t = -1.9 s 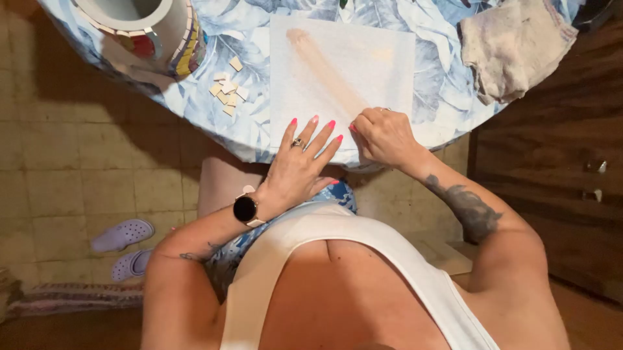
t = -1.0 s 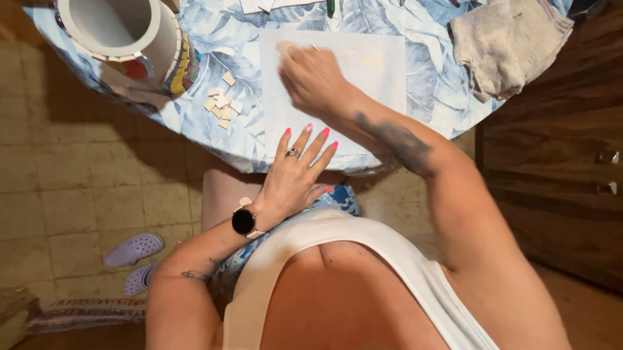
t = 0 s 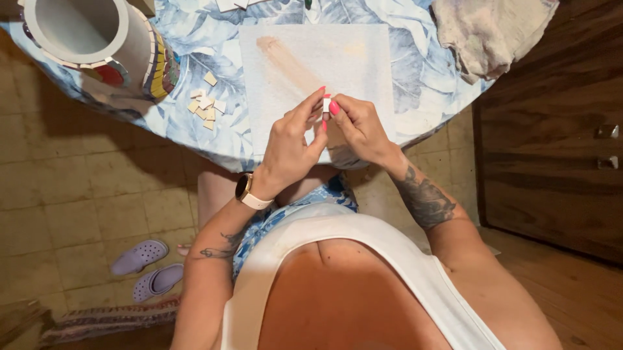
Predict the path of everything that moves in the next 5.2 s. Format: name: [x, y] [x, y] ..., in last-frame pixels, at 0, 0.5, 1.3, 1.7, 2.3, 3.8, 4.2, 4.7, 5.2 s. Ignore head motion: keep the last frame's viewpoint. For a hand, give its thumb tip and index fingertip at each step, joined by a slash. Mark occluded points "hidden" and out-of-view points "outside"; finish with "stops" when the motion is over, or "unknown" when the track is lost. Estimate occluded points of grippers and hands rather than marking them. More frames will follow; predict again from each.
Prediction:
left hand: [322, 128]/[322, 90] [322, 135]/[317, 100] [313, 188]/[311, 139] [316, 133]/[318, 95] [311, 121]/[319, 99] [320, 174]/[306, 134] [320, 175]/[307, 135] [320, 177]/[308, 134] [319, 180]/[308, 134]
right hand: [329, 102]/[328, 119] [331, 109]/[333, 122] [330, 125]/[338, 123] [327, 108]/[326, 126] [325, 98]/[323, 118] [290, 99]/[306, 107] [303, 114]/[313, 108] [251, 69]/[258, 63] [296, 103]/[303, 98]

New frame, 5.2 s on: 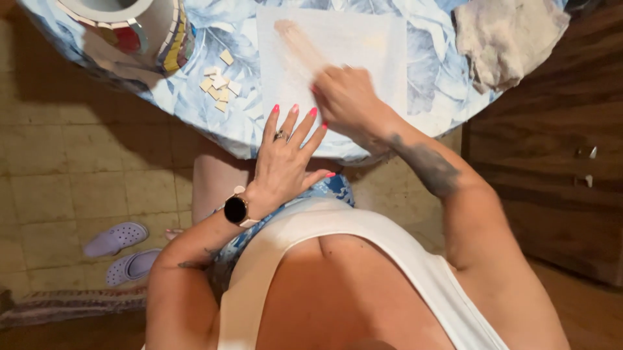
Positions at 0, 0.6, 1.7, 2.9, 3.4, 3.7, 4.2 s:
left hand: [331, 175]/[327, 128] [342, 163]/[324, 119] [338, 126]/[342, 104] [333, 178]/[333, 126] [332, 177]/[335, 128] [334, 178]/[334, 127] [334, 126]/[337, 96]
right hand: [314, 94]/[321, 90] [358, 117]/[363, 121] [344, 104]/[343, 119] [322, 91]/[331, 98] [274, 52]/[280, 47] [365, 132]/[368, 130] [352, 109]/[354, 127]

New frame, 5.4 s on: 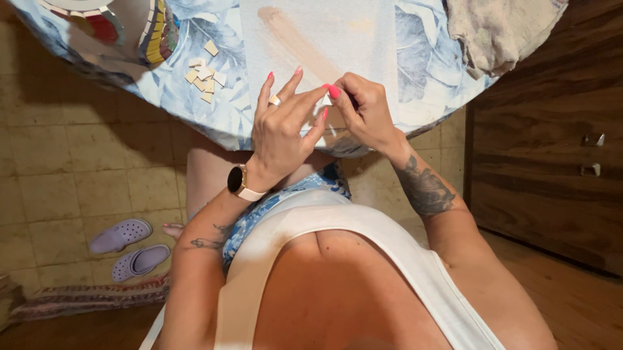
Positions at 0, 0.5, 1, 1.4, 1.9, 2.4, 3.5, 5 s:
small white mosaic tile: [327, 99] [327, 105] hidden hidden hidden [332, 65] [308, 71] [124, 27]
left hand: [325, 112]/[328, 90] [326, 116]/[322, 95] [324, 167]/[323, 117] [323, 166]/[323, 116] [321, 169]/[322, 120] [329, 96]/[320, 48] [308, 83]/[309, 55] [109, 92]/[98, 69]
right hand: [330, 86]/[333, 101] [330, 93]/[331, 106] [277, 49]/[292, 53] [339, 113]/[345, 106] [293, 72]/[301, 65] [339, 57]/[335, 83] [317, 66]/[309, 85] [128, 21]/[110, 5]

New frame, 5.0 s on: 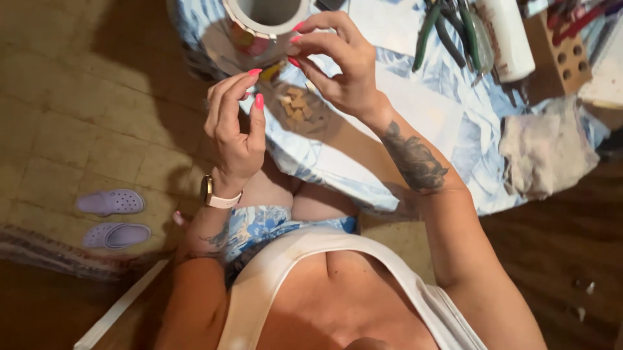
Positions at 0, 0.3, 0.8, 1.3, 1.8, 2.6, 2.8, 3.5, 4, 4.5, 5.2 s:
small white mosaic tile: [291, 56] [282, 44] [281, 44] [281, 39] [281, 39] [282, 35] [281, 37] [351, 124] [322, 65] [315, 57] [315, 57]
small cream mosaic tile: [313, 85] [313, 85] [313, 85] [313, 85] [313, 85] [313, 85] [313, 85] [313, 85] [313, 85] [309, 87] [364, 123]
left hand: [253, 97]/[255, 77] [260, 78]/[243, 48] [277, 53]/[226, 11] [277, 49]/[226, 7] [275, 62]/[230, 25] [268, 69]/[228, 33] [266, 71]/[229, 35] [350, 128]/[345, 120] [309, 133]/[318, 130] [283, 126]/[289, 114] [370, 129]/[369, 115]
right hand: [294, 52]/[295, 39] [287, 45]/[285, 35] [294, 41]/[283, 35] [290, 42]/[286, 35] [288, 41]/[289, 33] [287, 38]/[287, 27] [287, 40]/[287, 26] [374, 125]/[368, 123] [333, 58]/[332, 61] [313, 90]/[309, 78] [368, 114]/[394, 110]

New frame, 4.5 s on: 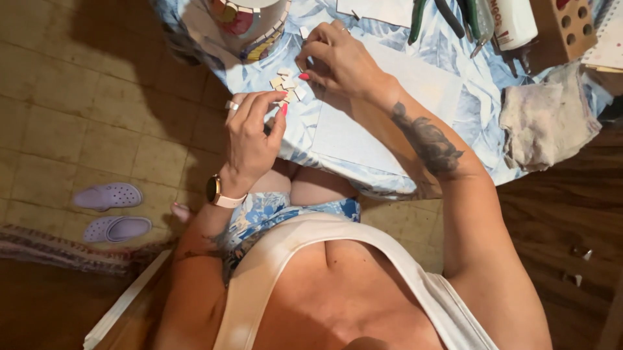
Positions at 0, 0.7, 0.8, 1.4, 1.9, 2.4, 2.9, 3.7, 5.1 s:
small cream mosaic tile: [303, 66] [369, 104] [373, 106] hidden hidden hidden hidden [412, 150] hidden
left hand: [278, 109]/[283, 96] [368, 108]/[367, 93] [372, 107]/[372, 93] [374, 185]/[380, 145] [360, 196]/[373, 151] [361, 196]/[374, 150] [368, 196]/[380, 152] [395, 157]/[408, 143] [365, 198]/[382, 155]
right hand: [307, 69]/[302, 57] [366, 92]/[393, 86] [371, 93]/[397, 87] [396, 147]/[403, 146] [350, 70]/[361, 75] [371, 102]/[377, 112] [414, 173]/[420, 178] [416, 144]/[404, 156] [403, 165]/[411, 172]

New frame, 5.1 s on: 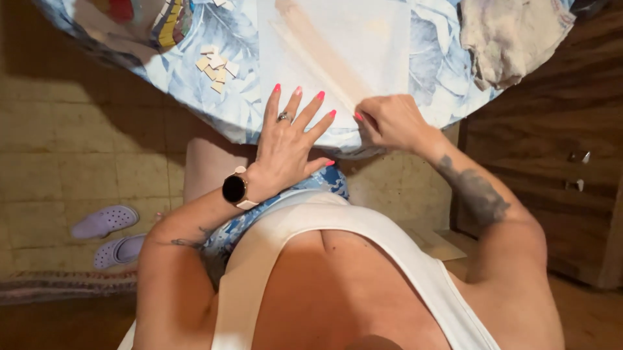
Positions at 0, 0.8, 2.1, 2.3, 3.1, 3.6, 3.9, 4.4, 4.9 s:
left hand: [330, 163]/[334, 113] [330, 165]/[335, 116] [329, 167]/[336, 117] [331, 166]/[336, 115] [328, 165]/[334, 116] [328, 164]/[336, 117] [328, 166]/[337, 117] [345, 120]/[340, 83] [338, 119]/[358, 91]
right hand: [363, 118]/[373, 123] [339, 99]/[348, 97] [337, 98]/[345, 97] [286, 26]/[295, 32] [323, 67]/[334, 81] [284, 24]/[292, 23] [366, 122]/[370, 120] [361, 97]/[353, 112] [359, 92]/[356, 108]

